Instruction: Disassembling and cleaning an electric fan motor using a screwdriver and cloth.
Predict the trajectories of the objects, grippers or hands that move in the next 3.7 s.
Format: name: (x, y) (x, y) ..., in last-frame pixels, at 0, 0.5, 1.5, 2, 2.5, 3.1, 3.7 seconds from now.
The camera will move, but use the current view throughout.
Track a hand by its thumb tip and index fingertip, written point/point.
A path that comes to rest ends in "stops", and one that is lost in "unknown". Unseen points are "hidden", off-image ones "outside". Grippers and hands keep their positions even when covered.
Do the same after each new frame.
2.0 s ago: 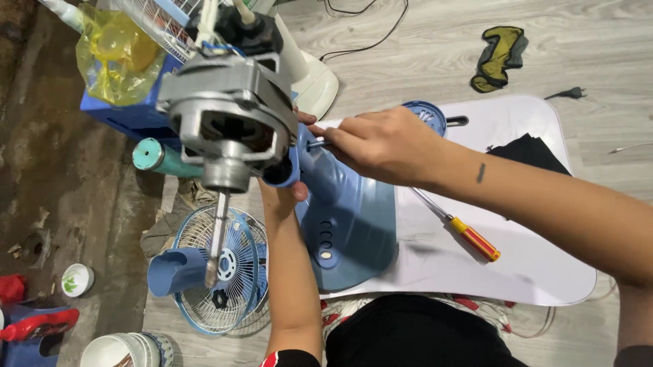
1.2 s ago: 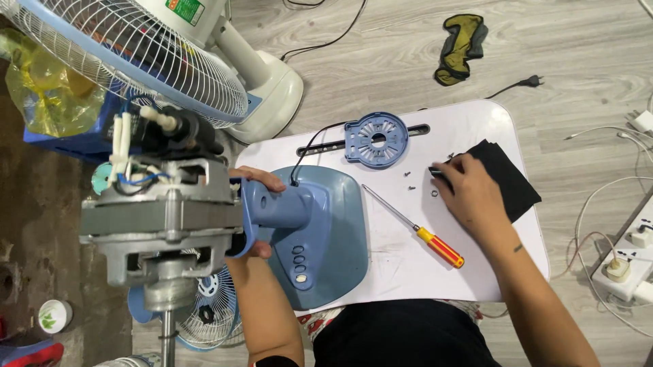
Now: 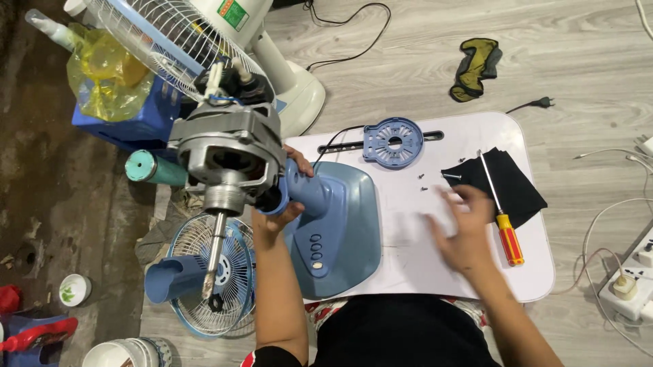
metal fan motor with blue bracket: (227, 143) (236, 139) (243, 170) (262, 204) (250, 193) (289, 138) (385, 103)
blue fan base with neck: (329, 222) (313, 247) (332, 260) (336, 264) (335, 265) (343, 254) (354, 226)
left hand: (308, 205)/(294, 152) (318, 193)/(292, 177) (335, 197)/(288, 176) (339, 204)/(296, 177) (337, 203)/(300, 187) (331, 206)/(274, 175) (321, 187)/(275, 176)
right hand: (425, 222)/(432, 190) (337, 267)/(325, 212) (272, 241)/(244, 108) (277, 267)/(234, 146) (261, 251)/(227, 146) (272, 228)/(271, 58) (357, 154)/(395, 46)

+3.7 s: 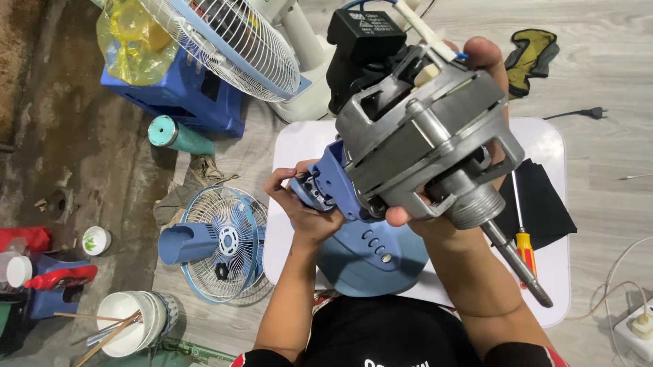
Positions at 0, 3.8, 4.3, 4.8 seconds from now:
metal fan motor with blue bracket: (423, 133) (440, 171) (439, 171) (443, 157)
blue fan base with neck: (367, 245) (397, 255) (397, 255) (377, 232)
left hand: (339, 190)/(291, 176) (273, 178)/(267, 154) (277, 170)/(278, 148) (342, 209)/(322, 167)
right hand: (379, 189)/(448, 63) (461, 160)/(456, 153) (464, 163)/(456, 159) (465, 147)/(454, 127)

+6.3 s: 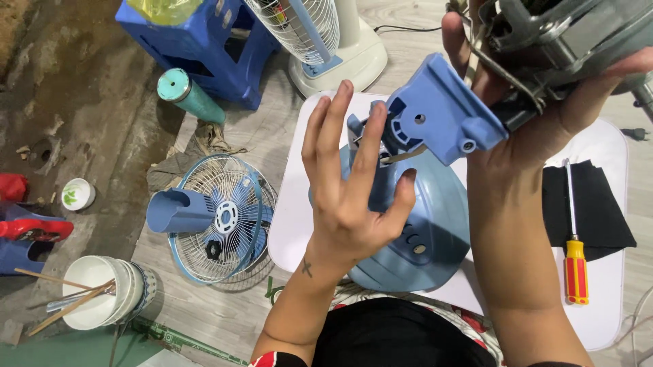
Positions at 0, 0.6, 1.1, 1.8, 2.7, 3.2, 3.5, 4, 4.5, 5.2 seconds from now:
metal fan motor with blue bracket: (561, 41) (601, 41) (608, 45) (636, 54) (629, 91) (551, 149) (528, 169) (503, 192) (460, 201) (469, 213)
blue fan base with neck: (418, 214) (418, 214) (408, 211) (405, 206) (399, 218) (392, 224) (397, 197) stops
screwdriver with red and yellow handle: (574, 248) (574, 248) (574, 248) (574, 248) (574, 248) (574, 248) (574, 248) (574, 248) (574, 248) (592, 250)
left hand: (412, 172)/(382, 107) (425, 200)/(391, 143) (393, 182)/(371, 85) (389, 185)/(361, 115) (383, 189)/(354, 122) (390, 188)/(351, 124) (389, 213)/(345, 209) (503, 234)/(443, 164) (480, 197)/(458, 140) (458, 215)/(470, 153)
right hand: (633, 69)/outside outside outside outside/(627, 8) outside/(621, 61) (592, 180)/(539, 145) (565, 195)/(502, 167) (512, 225)/(447, 186) (412, 244)/(393, 223) (569, 254)/(596, 231)

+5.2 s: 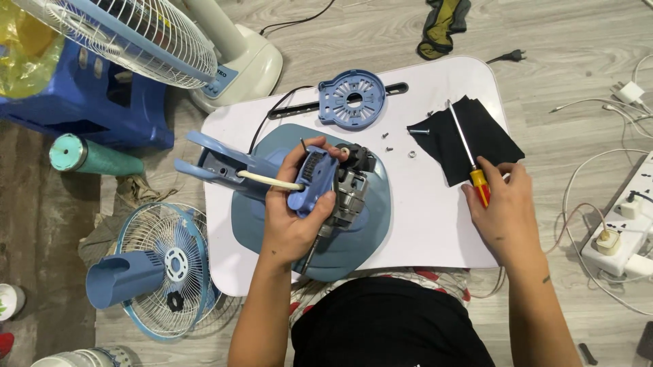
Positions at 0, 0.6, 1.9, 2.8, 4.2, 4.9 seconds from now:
metal fan motor with blue bracket: (342, 192) (345, 188) (349, 193) (338, 179) (340, 180) (346, 206)
screwdriver with red and yellow handle: (477, 178) (452, 192) (436, 195) stops
black cloth: (469, 140) (469, 140) (471, 116) (352, 177) (344, 180) (338, 150)
left hand: (334, 197)/(323, 139) (338, 199)/(324, 132) (343, 212)/(325, 144) (321, 214)/(323, 158) (332, 212)/(328, 164) (331, 215)/(328, 168)
right hand: (467, 187)/(480, 160) (450, 202)/(449, 178) (505, 124)/(511, 119) (333, 213)/(332, 205) (350, 196)/(327, 185) (347, 173)/(327, 162)

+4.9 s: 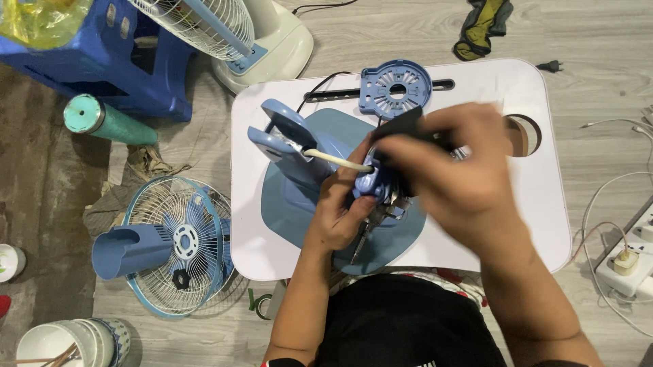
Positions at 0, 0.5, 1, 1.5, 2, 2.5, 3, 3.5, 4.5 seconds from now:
metal fan motor with blue bracket: (388, 194) (393, 177) (387, 175) (392, 185) (392, 187) (393, 184) (389, 204) (391, 202) (395, 190)
blue fan base with neck: (314, 181) (314, 181) (314, 181) (314, 181) (314, 181) (314, 181) (314, 181) (314, 181) (329, 187)
black cloth: (406, 133) (431, 185) (414, 169) (430, 136) (432, 143) (418, 145) (430, 172) (424, 166) (464, 197)
left hand: (371, 201)/(373, 152) (366, 212)/(366, 146) (363, 213)/(366, 146) (365, 213)/(369, 150) (358, 213)/(371, 146) (383, 223)/(362, 149) (365, 213)/(358, 156) (368, 210)/(361, 164) (312, 189)/(336, 102)
right hand: (402, 159)/(387, 144) (425, 188)/(428, 170) (398, 204)/(391, 187) (413, 151)/(405, 133) (425, 152)/(417, 129) (412, 135)/(389, 121) (421, 150)/(394, 151) (419, 138)/(393, 137) (432, 197)/(444, 156)

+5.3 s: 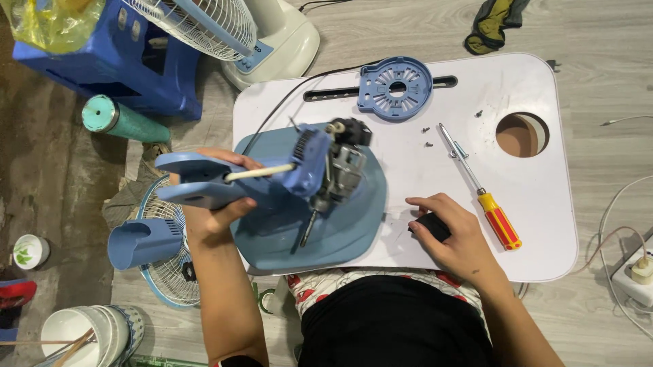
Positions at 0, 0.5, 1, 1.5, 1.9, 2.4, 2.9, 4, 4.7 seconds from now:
metal fan motor with blue bracket: (337, 168) (313, 135) (303, 127) (308, 134) (288, 157) (281, 167) (292, 157) stops
blue fan base with neck: (291, 204) (297, 200) (311, 200) (324, 199) (325, 210) (325, 212) (331, 204) stops
screwdriver with red and yellow handle: (487, 201) (487, 201) (487, 201) (487, 201) (487, 201) (487, 201) (487, 201) (487, 199) (491, 244)
black cloth: (433, 226) (426, 221) (422, 219) (427, 225) (425, 220) (433, 224) (400, 277) (438, 224) (434, 204)
left hand: (257, 200)/(234, 163) (272, 189)/(255, 189) (291, 193)/(246, 173) (317, 198)/(270, 154) (348, 220)/(281, 188) (357, 250)/(287, 209) (383, 292)/(369, 262) (411, 250)/(425, 231) (455, 250)/(470, 216)
right hand: (410, 223)/(407, 201) (407, 222)/(405, 209) (403, 220)/(401, 208) (409, 226)/(416, 215) (408, 221)/(417, 211) (416, 223)/(416, 215) (398, 264)/(405, 250) (502, 219)/(504, 199) (495, 263)/(494, 234)

